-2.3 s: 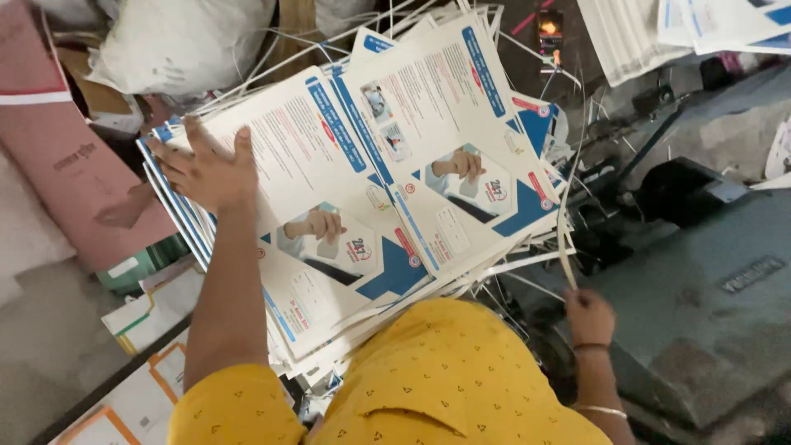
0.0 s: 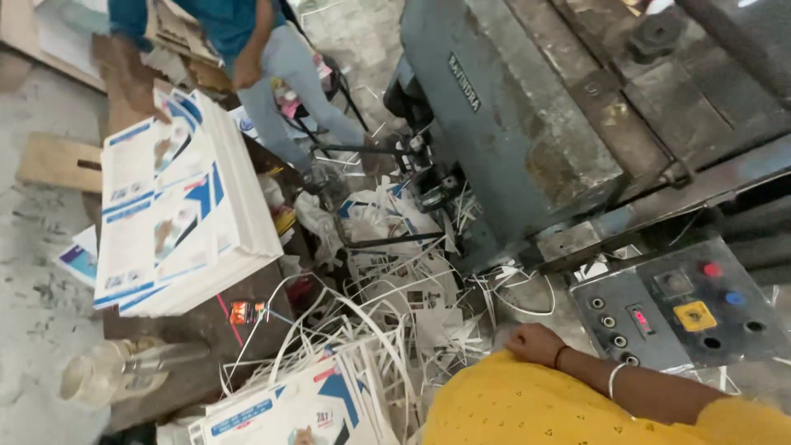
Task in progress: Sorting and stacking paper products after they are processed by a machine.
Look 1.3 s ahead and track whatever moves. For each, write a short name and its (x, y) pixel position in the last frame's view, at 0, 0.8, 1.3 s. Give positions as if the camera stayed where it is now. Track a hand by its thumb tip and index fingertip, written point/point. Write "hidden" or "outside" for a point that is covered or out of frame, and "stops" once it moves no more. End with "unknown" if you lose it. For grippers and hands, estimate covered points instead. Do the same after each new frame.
printed paper sheet: hidden (479, 84) (378, 264)
left hand: (274, 424)/(250, 422) (482, 142)/(460, 154) (293, 355)/(282, 342)
right hand: (507, 343)/(526, 345) (519, 274)/(539, 281) (490, 241)/(483, 269)

